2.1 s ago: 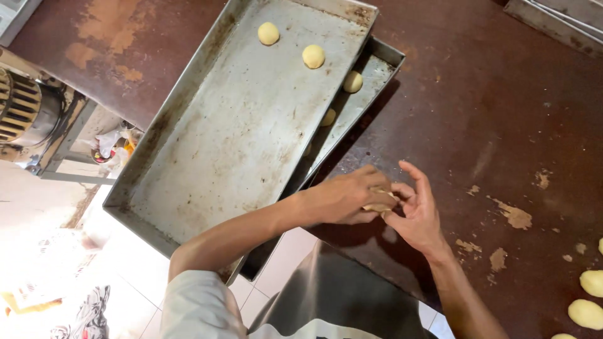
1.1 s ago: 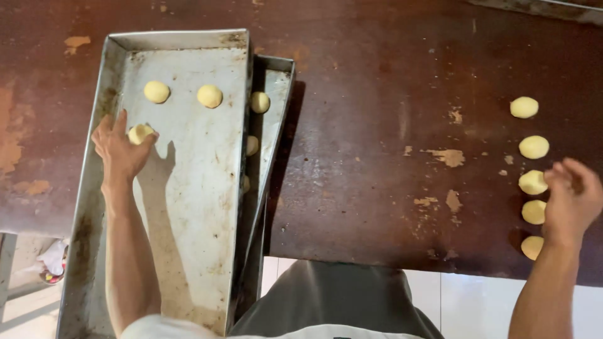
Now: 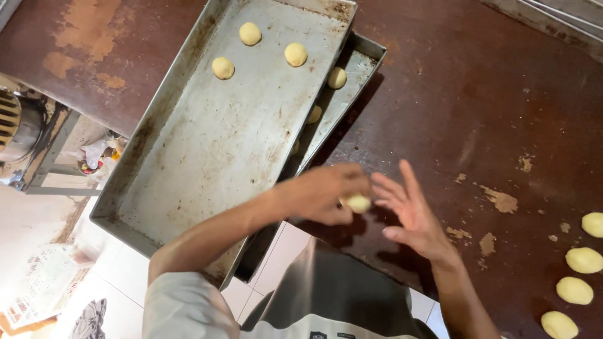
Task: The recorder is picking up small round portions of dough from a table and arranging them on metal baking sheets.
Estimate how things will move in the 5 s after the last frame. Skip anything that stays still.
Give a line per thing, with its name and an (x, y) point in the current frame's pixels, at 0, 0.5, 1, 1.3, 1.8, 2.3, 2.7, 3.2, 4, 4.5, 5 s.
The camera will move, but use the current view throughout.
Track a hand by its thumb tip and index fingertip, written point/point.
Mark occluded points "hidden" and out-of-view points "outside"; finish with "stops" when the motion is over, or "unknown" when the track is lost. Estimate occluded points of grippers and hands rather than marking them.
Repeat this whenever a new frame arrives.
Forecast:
dough ball: (222, 68) (222, 68) (222, 68) (222, 68) (222, 68) (222, 68) (222, 68) (216, 74) (230, 79) stops
dough ball: (357, 202) (270, 91) (277, 95) (277, 95) (277, 95) (277, 95) (277, 97) (271, 97) stops
dough ball: (594, 224) (594, 224) outside (542, 204) (308, 175) (239, 143) (200, 125) stops
dough ball: (584, 260) (584, 260) (584, 260) (584, 260) (584, 260) (584, 260) (584, 260) (584, 260) (446, 207) (293, 168) (256, 128)
left hand: (348, 208)/(366, 192) (270, 99)/(274, 78) (321, 121)/(330, 94) (360, 201)/(379, 178) (305, 189)/(313, 164) (220, 121)/(207, 103) (283, 107)/(283, 92) (226, 76)/(216, 62) (362, 217)/(380, 192) (289, 181)/(300, 148) (253, 140)/(251, 115)
right hand: (385, 226)/(403, 162) (531, 275)/(549, 264) (598, 235)/outside (525, 212)/(546, 189) (396, 236)/(410, 176) (495, 253)/(509, 235) (495, 263)/(511, 247) (555, 296)/(575, 286) (434, 222)/(465, 180) (378, 218)/(391, 170) (600, 295)/outside

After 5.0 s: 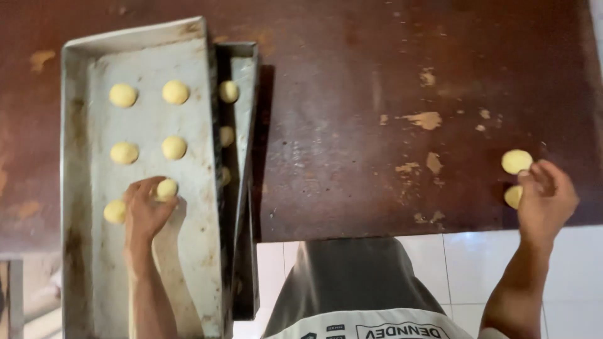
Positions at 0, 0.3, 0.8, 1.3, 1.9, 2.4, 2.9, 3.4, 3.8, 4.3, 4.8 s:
dough ball: (516, 162) (519, 163) (388, 200) (376, 194) (422, 188) (378, 150) (397, 212) (399, 180) (393, 191) (380, 202) (357, 202)
left hand: (175, 199)/(159, 178) (199, 158)/(172, 129) (380, 227)/(400, 201) (372, 209)/(381, 192) (426, 194)/(429, 175) (368, 152)/(379, 128) (391, 223)/(388, 179) (386, 196)/(394, 136) (384, 208)/(386, 148) (382, 226)/(384, 178) (359, 218)/(360, 175)
right hand: (520, 177)/(531, 164) (508, 167)/(542, 155) (390, 217)/(401, 163) (464, 204)/(472, 178) (427, 203)/(434, 183) (572, 135)/outside (397, 219)/(396, 210) (411, 191)/(415, 182) (411, 203)/(413, 192) (391, 203)/(389, 180) (368, 203)/(368, 191)

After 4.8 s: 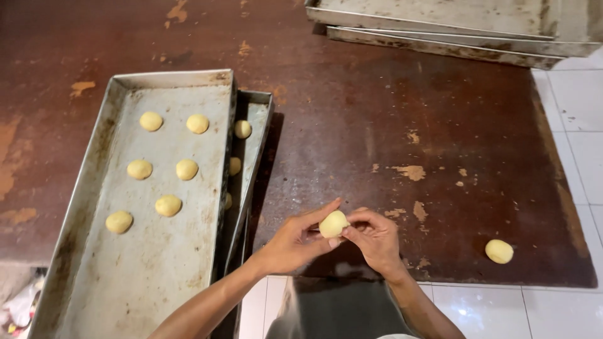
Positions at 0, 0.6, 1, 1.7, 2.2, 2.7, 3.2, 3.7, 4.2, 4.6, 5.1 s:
dough ball: (333, 224) (291, 223) (302, 219) (165, 224) (99, 266) (98, 266) (98, 266) (98, 266) (98, 266) (98, 266) (94, 269)
dough ball: (499, 250) (499, 250) (499, 250) (499, 250) (499, 250) (499, 250) (485, 243) (426, 226) (325, 213) (145, 258) (149, 279)
left hand: (332, 237)/(337, 200) (275, 225)/(290, 207) (299, 232)/(296, 194) (180, 231)/(170, 211) (127, 252)/(102, 246) (174, 217)/(165, 202) (229, 174)/(223, 150) (368, 222)/(387, 196) (327, 223)/(334, 202) (159, 261)/(147, 237) (116, 270)/(96, 257)
right hand: (345, 230)/(346, 219) (312, 222)/(309, 215) (323, 224)/(322, 210) (337, 216)/(334, 196) (345, 210)/(339, 197) (366, 222)/(364, 211) (470, 233)/(492, 227) (420, 227)/(440, 207) (363, 218)/(358, 196) (350, 208)/(345, 199) (378, 206)/(391, 188)

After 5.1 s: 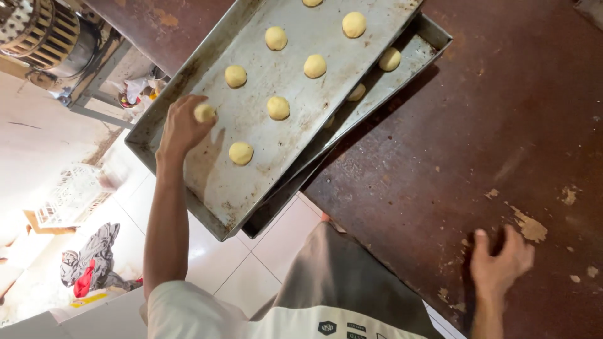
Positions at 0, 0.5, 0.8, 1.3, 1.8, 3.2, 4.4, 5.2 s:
metal baking tray: (269, 89) (269, 89) (269, 89) (269, 89) (269, 89) (274, 87) (289, 83) (288, 82)
left hand: (221, 126)/(210, 104) (231, 144)/(217, 115) (245, 174)/(244, 155) (290, 128)/(284, 101) (236, 96)/(215, 51) (183, 164)/(152, 161) (189, 167)/(160, 165) (186, 173)/(162, 166)
right hand: (479, 236)/(508, 229) (514, 253)/(553, 262) (515, 250)/(555, 259) (517, 244)/(554, 253) (403, 133)/(416, 108) (316, 17)/outside (238, 84)/(236, 60) (216, 140)/(206, 109)

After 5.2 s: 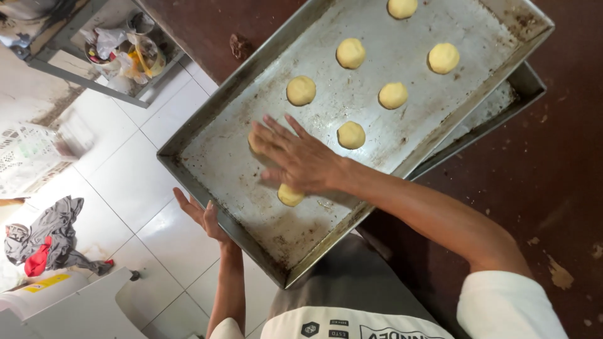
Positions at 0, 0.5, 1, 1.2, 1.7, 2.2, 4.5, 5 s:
dough ball: (351, 53) (351, 53) (351, 53) (351, 53) (351, 53) (351, 53) outside (520, 335)
dough ball: (393, 95) (393, 95) (393, 95) (393, 95) (393, 95) (393, 95) outside outside
dough ball: (301, 90) (301, 90) (301, 90) (301, 90) (301, 90) (301, 90) outside outside
dough ball: (351, 135) (351, 135) (351, 135) (351, 135) (351, 135) (351, 135) outside outside
dough ball: (256, 141) (256, 141) (256, 141) (256, 141) (256, 141) (256, 141) outside outside
dough ball: (290, 194) (290, 194) (290, 194) (290, 194) (290, 194) (290, 194) outside outside
metal baking tray: (344, 108) (334, 115) (321, 103) (316, 112) (348, 116) (441, 149) outside outside
metal baking tray: (485, 118) (485, 118) (489, 108) (473, 111) (479, 179) (492, 287) (450, 169) (450, 169)
left hand: (210, 206)/(176, 187) (204, 209)/(216, 186) (197, 214)/(225, 207) (198, 212)/(221, 202) (203, 155)/(226, 150) (332, 70)/(332, 85) outside outside
right hand: (262, 182)/(252, 137) (483, 96)/(497, 65) (572, 31)/(524, 54) (559, 35)/(522, 53) (567, 145)/(554, 143) (570, 318)/(576, 314) outside outside

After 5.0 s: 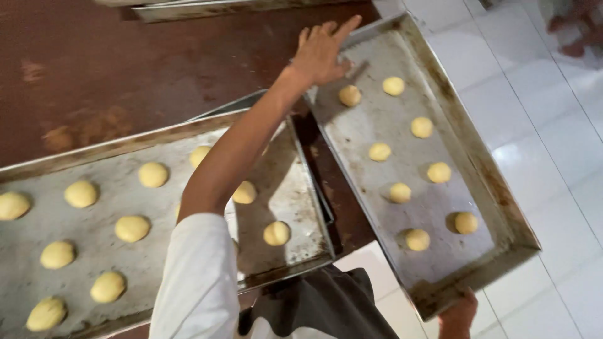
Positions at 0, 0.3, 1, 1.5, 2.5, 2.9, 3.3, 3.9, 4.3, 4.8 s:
dough ball: (380, 152) (392, 147) stops
dough ball: (421, 127) (453, 125) stops
metal baking tray: (419, 169) (426, 146) stops
left hand: (348, 67)/(351, 19) (270, 100)/(258, 42) outside outside (86, 335)/outside (86, 338)/outside outside (84, 338)/(59, 338) outside outside
right hand: (455, 291)/(451, 282) (497, 246)/(523, 242) (194, 163)/(197, 134) (128, 198)/(124, 166) (63, 265)/(47, 235) (26, 335)/(16, 311) outside (62, 274)/(83, 283) (124, 254)/(140, 264) (182, 232)/(193, 243)

